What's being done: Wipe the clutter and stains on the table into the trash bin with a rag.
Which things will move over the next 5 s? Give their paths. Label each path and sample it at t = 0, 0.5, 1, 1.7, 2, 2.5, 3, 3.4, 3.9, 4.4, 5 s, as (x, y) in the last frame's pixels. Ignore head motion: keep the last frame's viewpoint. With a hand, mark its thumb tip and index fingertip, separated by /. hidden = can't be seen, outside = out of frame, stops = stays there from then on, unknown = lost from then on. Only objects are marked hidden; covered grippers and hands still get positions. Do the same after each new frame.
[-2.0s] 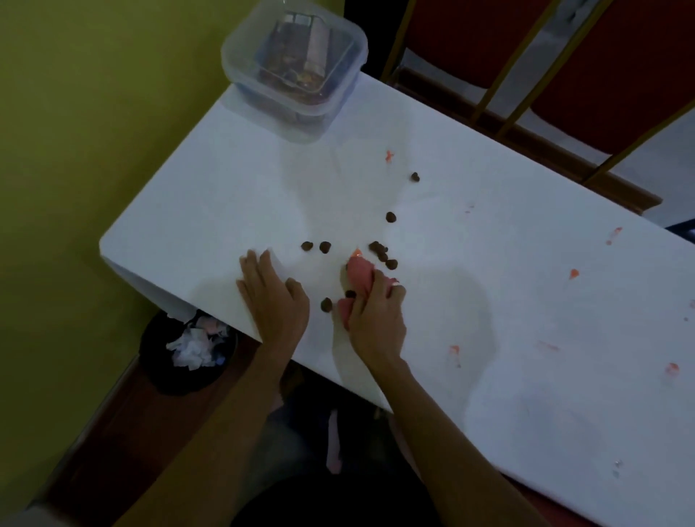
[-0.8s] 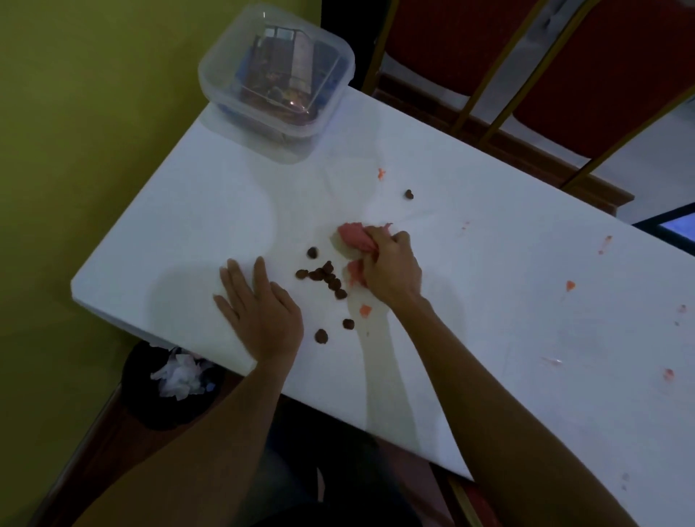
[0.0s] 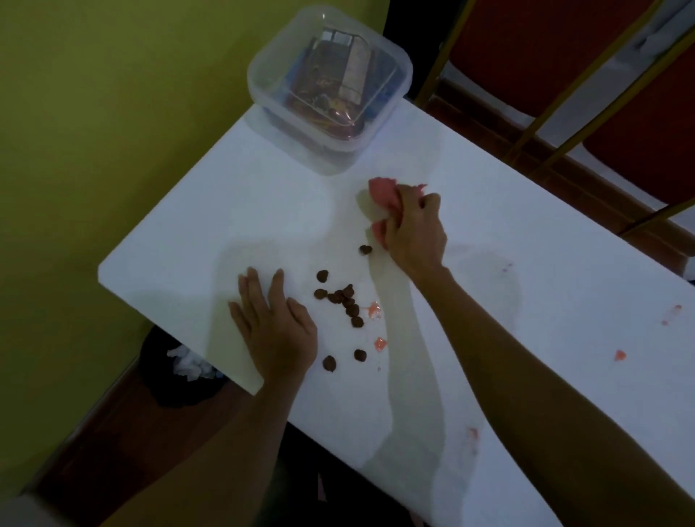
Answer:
pink rag: (387, 202) (320, 246) (297, 270) (316, 327) (364, 313) (360, 312) (313, 289) (356, 325) (349, 311) (337, 319) (268, 329)
brown cereal pieces: (343, 299) (332, 302) (260, 330) (127, 403) (127, 403) (127, 403) (127, 403) (127, 403) (127, 403) (127, 403) (168, 353)
left hand: (285, 302)/(273, 275) (284, 302)/(271, 278) (255, 319)/(243, 284) (219, 338)/(211, 293) (222, 339)/(213, 295) (220, 334)/(213, 294) (219, 335)/(213, 293) (219, 334)/(211, 292) (203, 330)/(193, 293) (194, 325)/(186, 288) (193, 325)/(184, 289)
right hand: (388, 215)/(402, 192) (334, 256)/(325, 230) (294, 284)/(299, 261) (291, 360)/(317, 333) (338, 337)/(364, 324) (335, 337)/(359, 322) (287, 306)/(297, 288) (332, 344)/(317, 321) (322, 328)/(347, 312) (318, 345)/(326, 308) (234, 362)/(245, 334)

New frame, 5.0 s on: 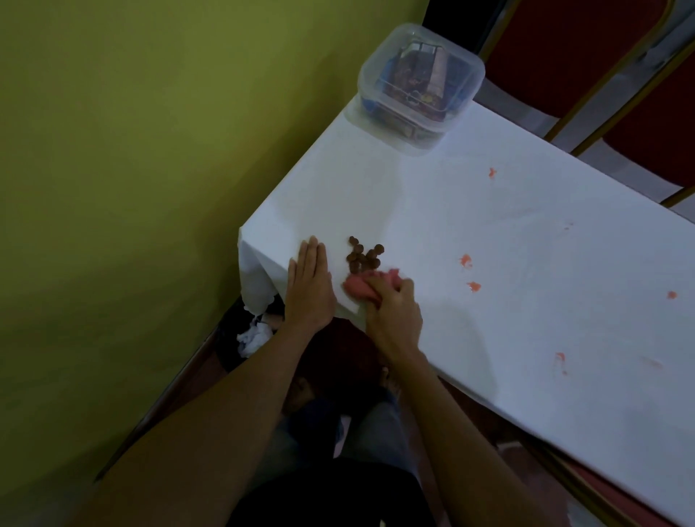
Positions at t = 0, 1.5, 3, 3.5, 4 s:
pink rag: (367, 286) (392, 227) (428, 209) stops
black trash bin: (245, 338) (245, 338) (245, 338) (232, 371) (218, 405)
brown cereal pieces: (364, 258) (358, 242) stops
left hand: (323, 272)/(315, 242) (322, 281)/(316, 245) (235, 383)/(242, 387) unknown
right hand: (365, 297)/(370, 276) (404, 234)/(416, 209) (282, 345)/(280, 342) unknown

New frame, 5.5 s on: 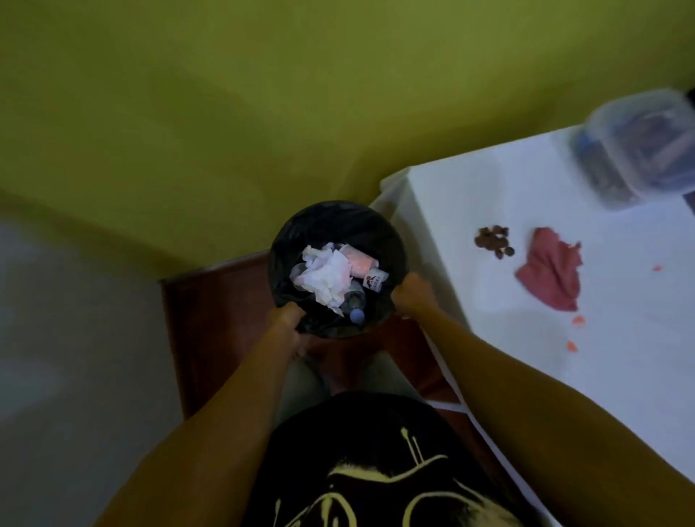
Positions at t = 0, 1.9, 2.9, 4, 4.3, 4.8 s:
pink rag: (552, 269) (429, 235) (462, 222) (478, 247) stops
black trash bin: (338, 268) (384, 261) (381, 260) (321, 272) (304, 281) (327, 280)
brown cereal pieces: (494, 240) (395, 245) (332, 279) stops
left hand: (304, 316)/(304, 311) (363, 319)/(355, 307) (358, 314)/(348, 305) (277, 320)/(279, 307) (260, 325)/(259, 311) (293, 311)/(294, 303)
right hand: (395, 292)/(401, 289) (452, 242)/(453, 230) (471, 240)/(472, 212) (393, 281)/(394, 269) (366, 303)/(383, 300) (373, 305)/(377, 301)

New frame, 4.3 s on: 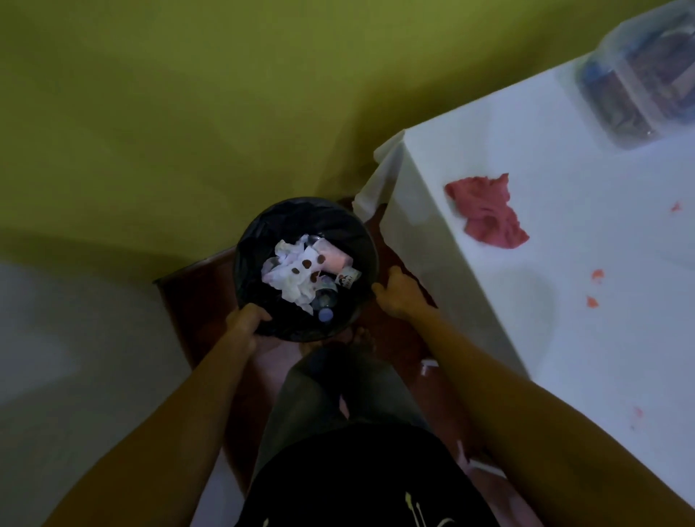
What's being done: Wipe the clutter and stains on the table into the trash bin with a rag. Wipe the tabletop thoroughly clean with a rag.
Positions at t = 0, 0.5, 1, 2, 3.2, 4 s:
pink rag: (488, 211) (488, 211) (488, 211) (488, 211) (568, 262) (556, 249)
black trash bin: (306, 269) (330, 261) (332, 254) stops
left hand: (268, 323)/(264, 307) (299, 301)/(298, 291) (306, 276)/(303, 275) (344, 274)/(348, 274) (498, 235)/(516, 224) (552, 239)/(555, 209)
right hand: (375, 284)/(391, 277) (380, 282)/(383, 276) (369, 270)/(380, 261) (374, 271)/(375, 254) (600, 259)/(593, 269) (549, 271)/(568, 247)

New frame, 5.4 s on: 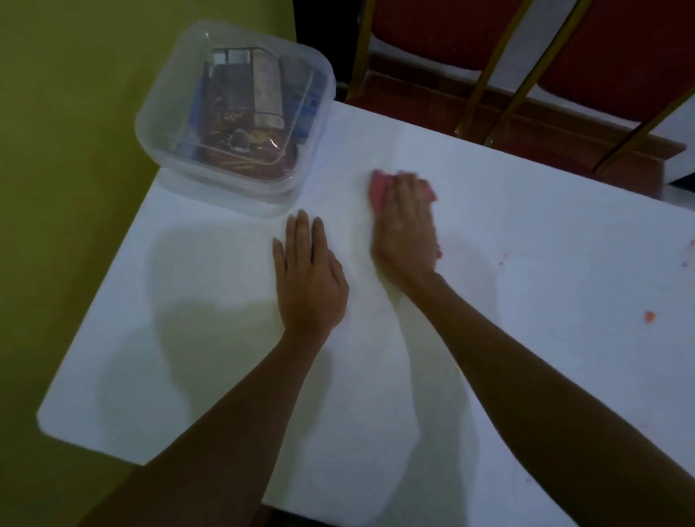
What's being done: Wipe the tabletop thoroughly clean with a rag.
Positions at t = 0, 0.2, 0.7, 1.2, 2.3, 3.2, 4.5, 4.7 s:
pink rag: (393, 192) (379, 170) (387, 152) (476, 255) (431, 393) (524, 420) (581, 394) (621, 487)
left hand: (323, 254)/(311, 224) (325, 254)/(313, 223) (325, 253)/(313, 223) (326, 257)/(320, 226) (358, 395)/(348, 355) (386, 445)/(376, 399) (583, 449)/(571, 404) (635, 490)/(624, 441)
right hand: (387, 207)/(398, 177) (388, 182)/(391, 150) (386, 163)/(396, 137) (476, 282)/(493, 253) (447, 451)/(464, 410) (513, 471)/(550, 461) (648, 464)/(657, 421) outside

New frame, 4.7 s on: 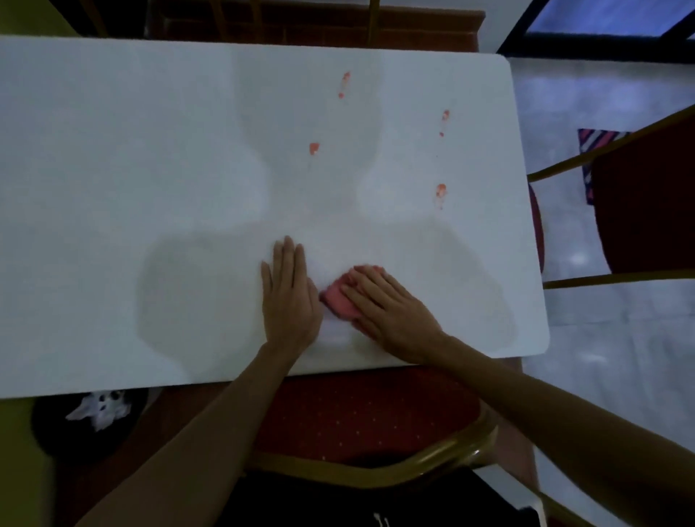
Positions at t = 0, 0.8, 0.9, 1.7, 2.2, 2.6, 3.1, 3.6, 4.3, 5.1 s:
pink rag: (347, 293) (410, 249) (473, 224) (387, 182) (301, 173) (291, 142) (329, 143) (332, 77) (467, 94) (406, 92)
left hand: (303, 280)/(292, 248) (343, 247)/(339, 216) (346, 229)/(340, 201) (342, 222)/(335, 194) (246, 191)/(229, 174) (246, 192)/(229, 173) (280, 157)/(262, 131) (302, 140)/(283, 117) (320, 144)/(302, 120) (400, 168)/(388, 141)
right hand: (357, 316)/(351, 280) (417, 269)/(425, 237) (463, 239)/(486, 217) (392, 198)/(397, 172) (315, 185)/(309, 154) (307, 160)/(294, 130) (330, 166)/(324, 136) (329, 99)/(324, 66) (458, 114)/(470, 86) (415, 105)/(411, 83)

